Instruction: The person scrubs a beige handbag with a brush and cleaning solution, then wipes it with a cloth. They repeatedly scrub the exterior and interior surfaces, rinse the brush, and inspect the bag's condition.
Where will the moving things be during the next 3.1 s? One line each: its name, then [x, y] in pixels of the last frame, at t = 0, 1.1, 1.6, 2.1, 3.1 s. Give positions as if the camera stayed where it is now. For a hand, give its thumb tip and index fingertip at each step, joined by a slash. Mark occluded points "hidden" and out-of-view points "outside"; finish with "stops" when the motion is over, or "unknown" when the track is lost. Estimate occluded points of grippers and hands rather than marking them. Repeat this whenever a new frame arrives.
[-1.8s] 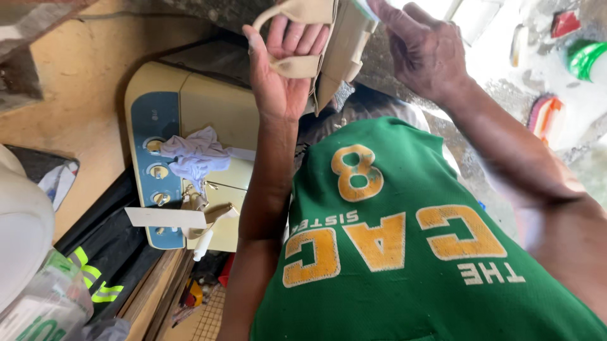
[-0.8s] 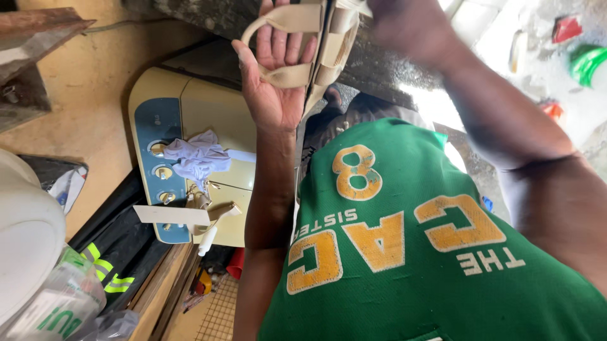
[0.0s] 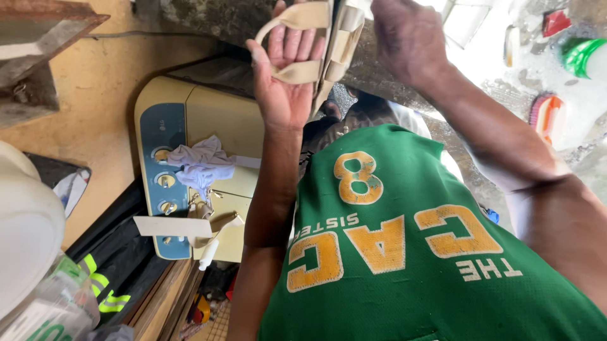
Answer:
beige handbag: [334, 47] [334, 53] [293, 59] [331, 128] [357, 154]
green and white brush: hidden [393, 57] [429, 54] [367, 98] [401, 112]
left hand: [248, 48]/[284, 10] [343, 82]/[355, 72] [313, 106]/[314, 86] [327, 146]/[325, 143] [341, 142]/[338, 138]
right hand: [368, 25]/[364, 16] [381, 85]/[392, 36] [420, 56]/[429, 28] [361, 131]/[359, 107] [380, 140]/[383, 144]

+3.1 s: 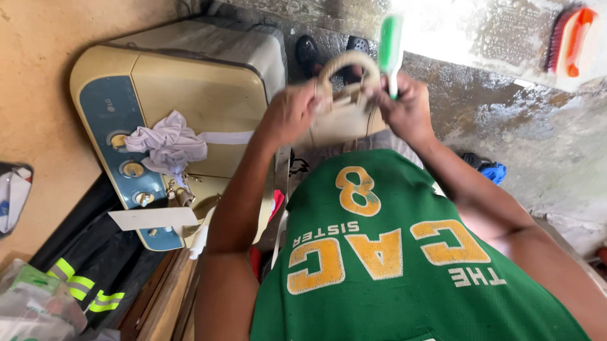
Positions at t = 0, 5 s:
beige handbag: [343, 112] [335, 56]
green and white brush: [391, 52] outside
left hand: [323, 100]/[319, 96] outside
right hand: [368, 90]/[373, 96] outside

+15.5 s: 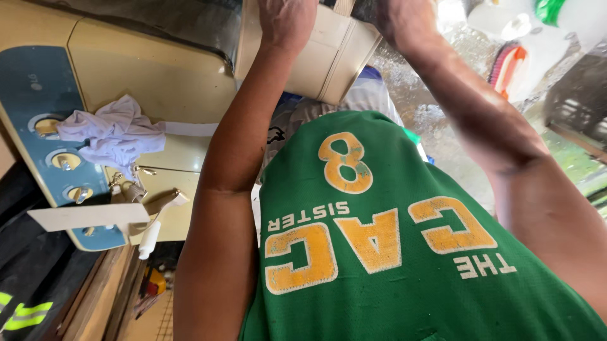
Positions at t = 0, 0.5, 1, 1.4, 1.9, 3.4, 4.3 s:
beige handbag: hidden hidden [317, 47] [278, 64] [287, 55] [292, 88] [189, 177]
right hand: [392, 1]/[397, 5] [415, 18]/outside [407, 12]/[413, 6] [322, 71]/[303, 36] [343, 14]/[341, 18] [379, 64]/[401, 67] [239, 140]/[243, 129]

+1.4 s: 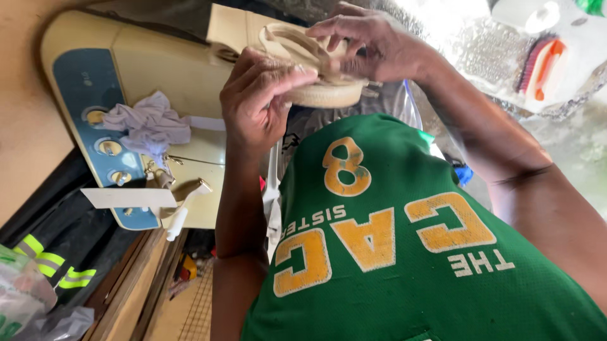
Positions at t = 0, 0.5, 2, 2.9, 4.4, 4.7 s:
beige handbag: [280, 59] [276, 48] [275, 77] [198, 163] [203, 178] [197, 173]
pale lavender cloth: [147, 123] [147, 123] [147, 123] [147, 123] hidden [223, 90]
left hand: [291, 78]/[309, 69] [252, 160]/[253, 163] [147, 197]/[136, 193] [122, 219]/[124, 225] [189, 217]/[183, 205] [204, 182]/[164, 180]
right hand: [328, 66]/[310, 33] [342, 8]/[344, 13] [364, 55]/[392, 58] [248, 133]/[253, 122] unknown

